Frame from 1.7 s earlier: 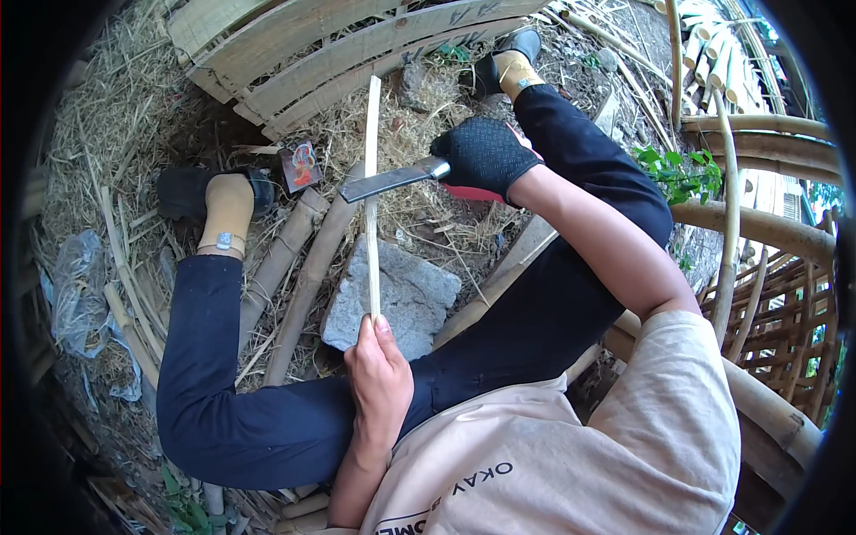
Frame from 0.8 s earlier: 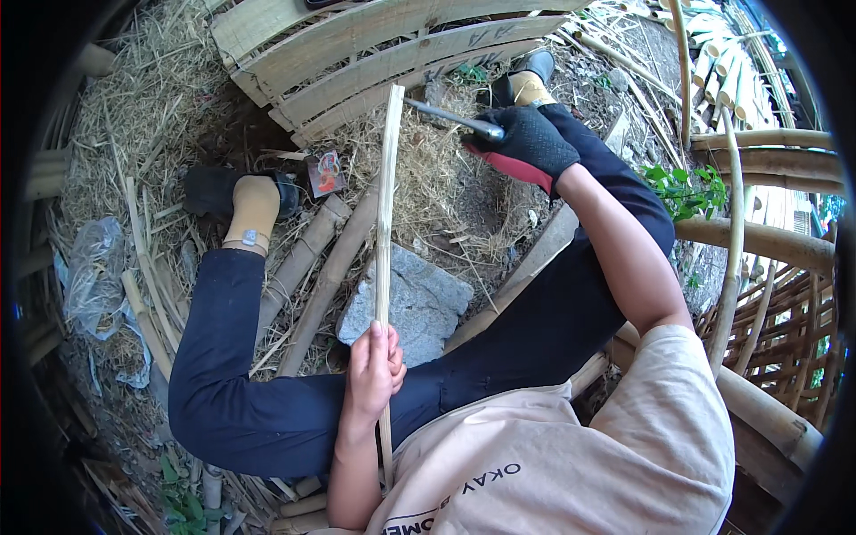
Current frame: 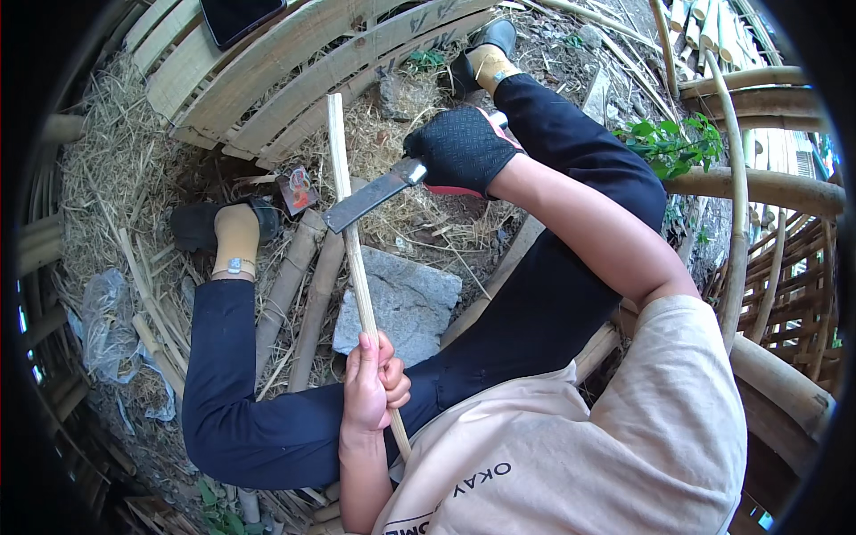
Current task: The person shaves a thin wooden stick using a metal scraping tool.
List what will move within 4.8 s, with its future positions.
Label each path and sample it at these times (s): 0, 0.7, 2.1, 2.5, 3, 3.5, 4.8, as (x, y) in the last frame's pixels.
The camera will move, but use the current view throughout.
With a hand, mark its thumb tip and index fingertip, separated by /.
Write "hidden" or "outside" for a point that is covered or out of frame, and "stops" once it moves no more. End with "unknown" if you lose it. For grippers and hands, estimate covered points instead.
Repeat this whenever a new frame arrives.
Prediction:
thin bamboo stick: (358, 274) (436, 274) (363, 247) (376, 235) (385, 225) (367, 244) (378, 261)
metal scraping knife: (392, 183) (452, 51) (460, 41) (468, 116) (416, 150) (391, 169) (401, 181)
left hand: (357, 330)/(378, 365) (402, 366)/(415, 401) (372, 346)/(392, 387) (368, 291)/(392, 314) (378, 288)/(400, 321) (366, 317)/(392, 346) (372, 307)/(397, 334)
right hand: (432, 165)/(431, 159) (466, 75)/(478, 71) (486, 63)/(486, 64) (486, 123)/(488, 120) (452, 154)/(454, 148) (434, 154)/(435, 148) (436, 166)/(430, 162)

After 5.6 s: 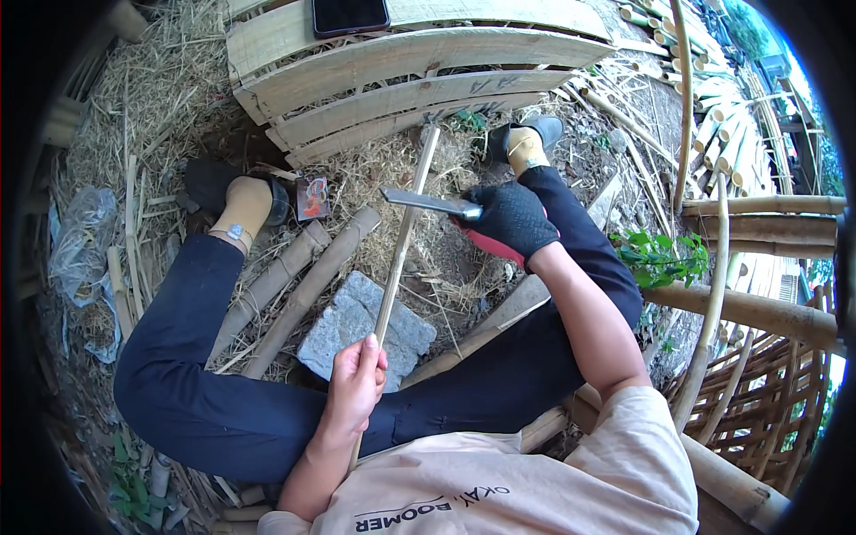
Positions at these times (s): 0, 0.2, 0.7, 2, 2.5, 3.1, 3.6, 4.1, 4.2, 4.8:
thin bamboo stick: (391, 289) (387, 289) (382, 294) (387, 288) (392, 302) (390, 294) (382, 296) (422, 298) (394, 294) (378, 293)
metal scraping knife: (448, 206) (428, 226) (430, 220) (434, 228) (448, 194) (549, 135) (424, 240) (501, 151) (513, 148) (421, 250)
left hand: (370, 334)/(382, 367) (369, 336)/(381, 368) (368, 343)/(375, 370) (368, 343)/(379, 370) (376, 352)/(382, 376) (370, 349)/(379, 375) (368, 349)/(376, 371) (388, 363)/(390, 385) (377, 356)/(383, 381) (362, 346)/(376, 376)
right hand: (461, 216)/(469, 209) (445, 234)/(455, 228) (462, 219)/(457, 212) (462, 229)/(465, 217) (475, 199)/(474, 196) (535, 155)/(544, 154) (451, 241)/(455, 235) (506, 167)/(516, 165) (509, 162)/(521, 165) (444, 239)/(445, 233)

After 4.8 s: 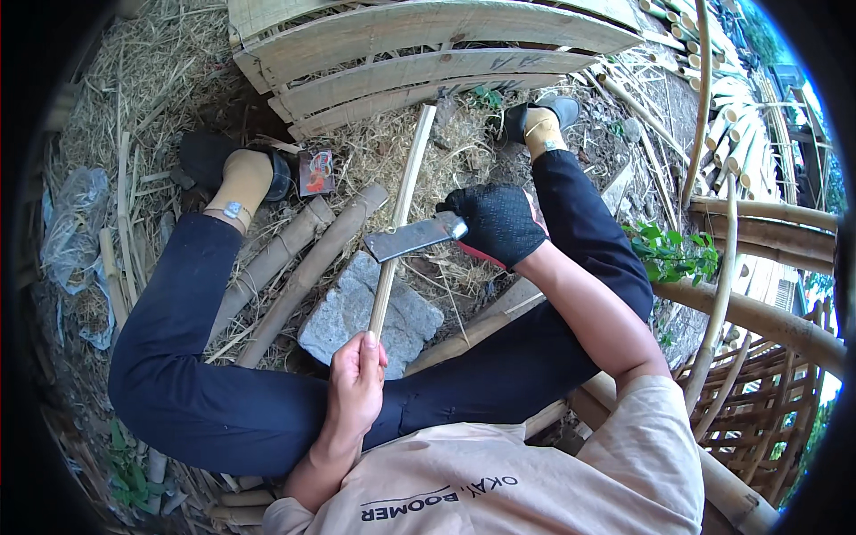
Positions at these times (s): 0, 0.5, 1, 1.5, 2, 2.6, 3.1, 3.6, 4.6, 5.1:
metal scraping knife: (432, 231) (468, 156) (435, 192) (435, 180) (484, 148) (422, 229) (460, 173) (418, 241) (492, 158) (432, 230)
right hand: (457, 221)/(458, 214) (495, 161)/(496, 158) (459, 197)/(464, 189) (475, 188)/(472, 186) (488, 166)/(494, 156) (458, 220)/(450, 214) (473, 189)/(477, 180) (451, 234)/(448, 226) (490, 176)/(497, 165) (458, 228)/(464, 220)

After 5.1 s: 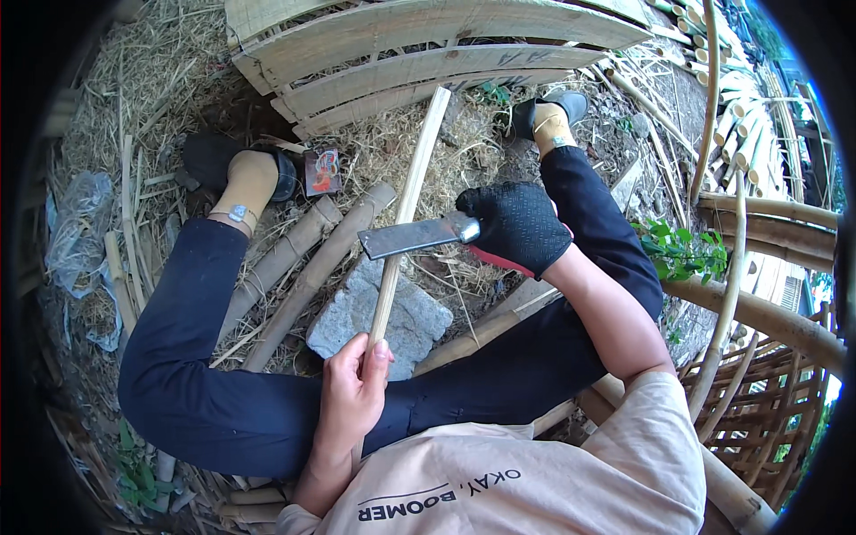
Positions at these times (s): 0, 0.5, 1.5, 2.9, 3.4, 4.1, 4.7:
thin bamboo stick: (391, 270) (388, 265) (375, 264) (401, 282) (446, 294) (361, 271) (364, 256)
metal scraping knife: (439, 231) (439, 222) (471, 168) (459, 164) (490, 137) (587, 144) (595, 149)
left hand: (383, 346)/(383, 368) (384, 339)/(387, 361) (367, 334)/(375, 361) (395, 345)/(393, 363) (406, 370)/(402, 386) (358, 293)/(365, 315) (369, 232)/(376, 251)
right hand: (465, 229)/(471, 220) (468, 221)/(473, 215) (482, 183)/(488, 171) (484, 176)/(488, 173) (515, 151)/(523, 150) (587, 115)/(572, 125) (624, 136)/(597, 130)

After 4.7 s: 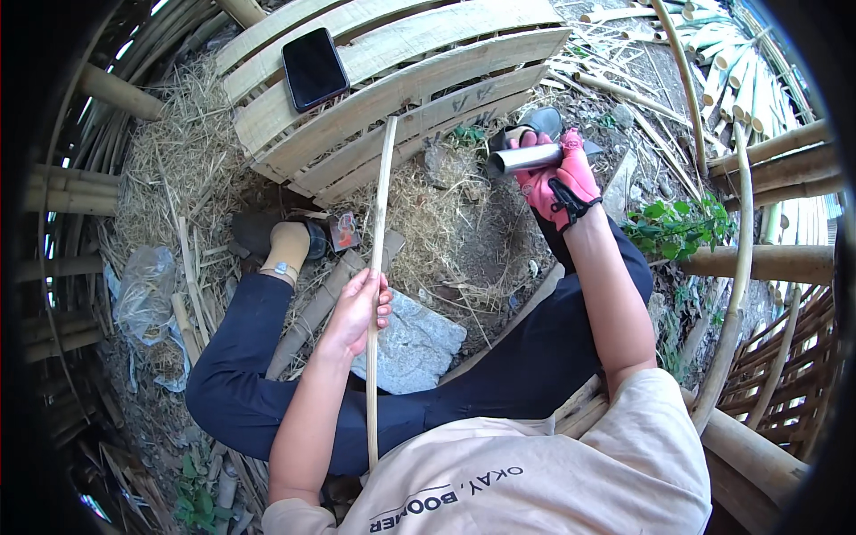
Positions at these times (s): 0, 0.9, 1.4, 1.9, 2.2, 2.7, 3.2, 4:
metal scraping knife: (551, 155) (542, 168) (486, 158) (411, 199) (404, 231) (408, 215) (402, 241) (404, 255)
left hand: (375, 269)/(382, 283) (338, 232)/(321, 221) (369, 312)/(384, 326) (368, 299)/(381, 314) (370, 284)/(388, 301) (277, 294)/(323, 269) (370, 283)/(392, 302) (372, 292)/(388, 313)
right hand: (574, 133)/(546, 137) (556, 139)/(545, 149) (456, 171)/(461, 182) (418, 215)/(431, 199) (414, 245)/(424, 228) (412, 235)/(428, 221) (410, 260)/(421, 241) (415, 265)/(420, 250)

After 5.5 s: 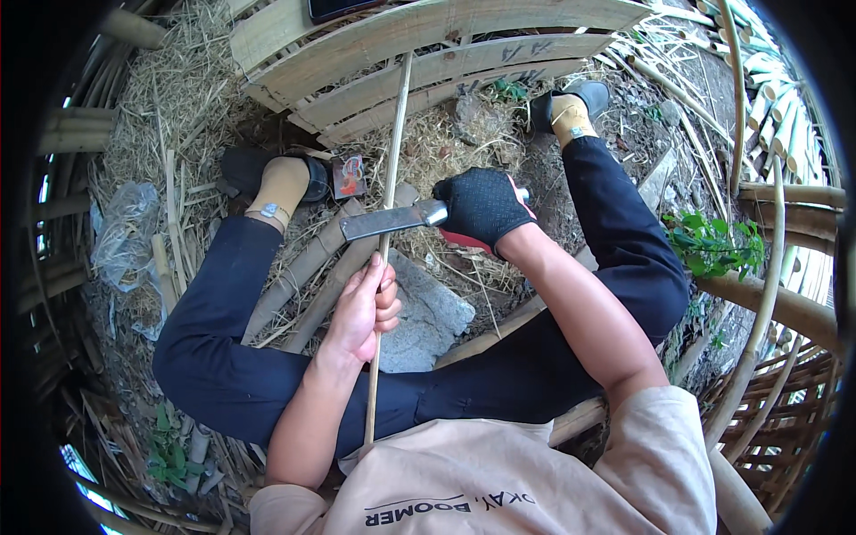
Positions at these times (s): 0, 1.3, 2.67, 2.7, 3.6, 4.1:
metal scraping knife: (412, 217) (437, 205) (433, 218) (433, 217) (440, 212) (444, 188)
left hand: (374, 254)/(382, 284) (390, 253)/(399, 288) (386, 260)/(398, 295) stops
right hand: (443, 217)/(447, 209) (455, 205)/(458, 197) (454, 219)/(457, 210) (454, 216)/(457, 207) (455, 216)/(462, 202) (467, 185)/(469, 181)

